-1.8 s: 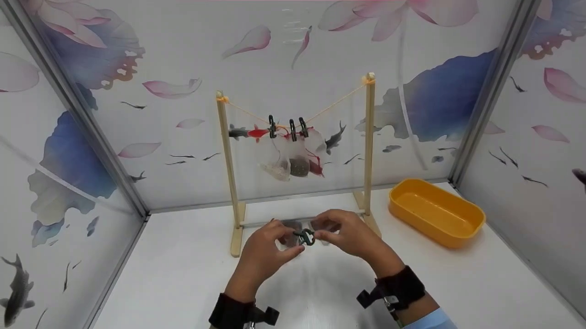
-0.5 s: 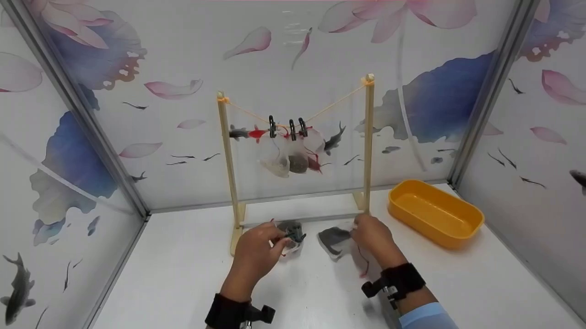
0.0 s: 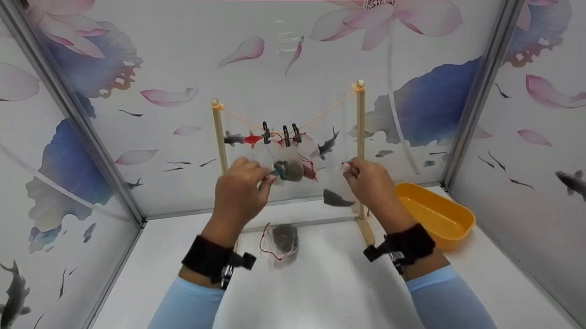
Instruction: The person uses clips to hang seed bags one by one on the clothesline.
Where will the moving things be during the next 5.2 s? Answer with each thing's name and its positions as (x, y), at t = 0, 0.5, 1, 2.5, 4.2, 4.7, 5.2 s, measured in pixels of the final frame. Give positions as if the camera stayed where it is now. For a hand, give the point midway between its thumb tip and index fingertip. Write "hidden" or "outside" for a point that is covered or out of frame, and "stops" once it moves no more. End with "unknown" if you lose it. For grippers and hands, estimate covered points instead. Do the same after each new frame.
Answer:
dark green clip: (279, 171) (296, 115) (305, 124) (306, 129) stops
mesh seed bag with red drawstring: (337, 193) (325, 151) (311, 148) (319, 153) stops
left hand: (277, 178) (294, 118) (302, 123) (245, 213) (239, 254) stops
right hand: (349, 175) (333, 131) (325, 127) (353, 149) (416, 215) unknown

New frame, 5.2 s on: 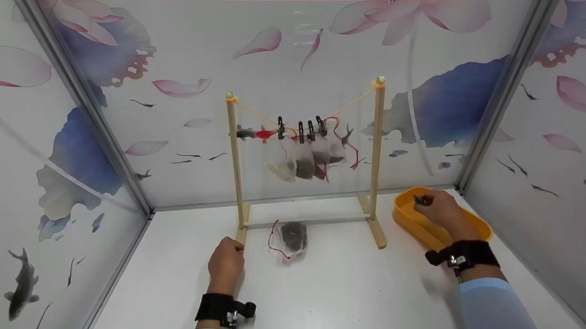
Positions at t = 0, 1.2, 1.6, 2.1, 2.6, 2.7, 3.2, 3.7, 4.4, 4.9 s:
dark green clip: (420, 200) (317, 239) (315, 241) (291, 231) (285, 231) (286, 230) (283, 223) (300, 143) (330, 108) (339, 110)
mesh bag of dark seeds with red drawstring: (293, 238) (293, 238) (293, 238) (293, 238) (294, 235) (296, 235) (329, 227) (367, 171) (356, 140) (354, 141)
left hand: (247, 250) (306, 236) (308, 238) (289, 231) (282, 230) (282, 231) (281, 222) (297, 140) (330, 101) (339, 100)
right hand: (414, 205) (314, 240) (312, 241) (305, 260) (303, 257) (304, 249) (332, 211) (376, 148) (363, 120) (364, 119)

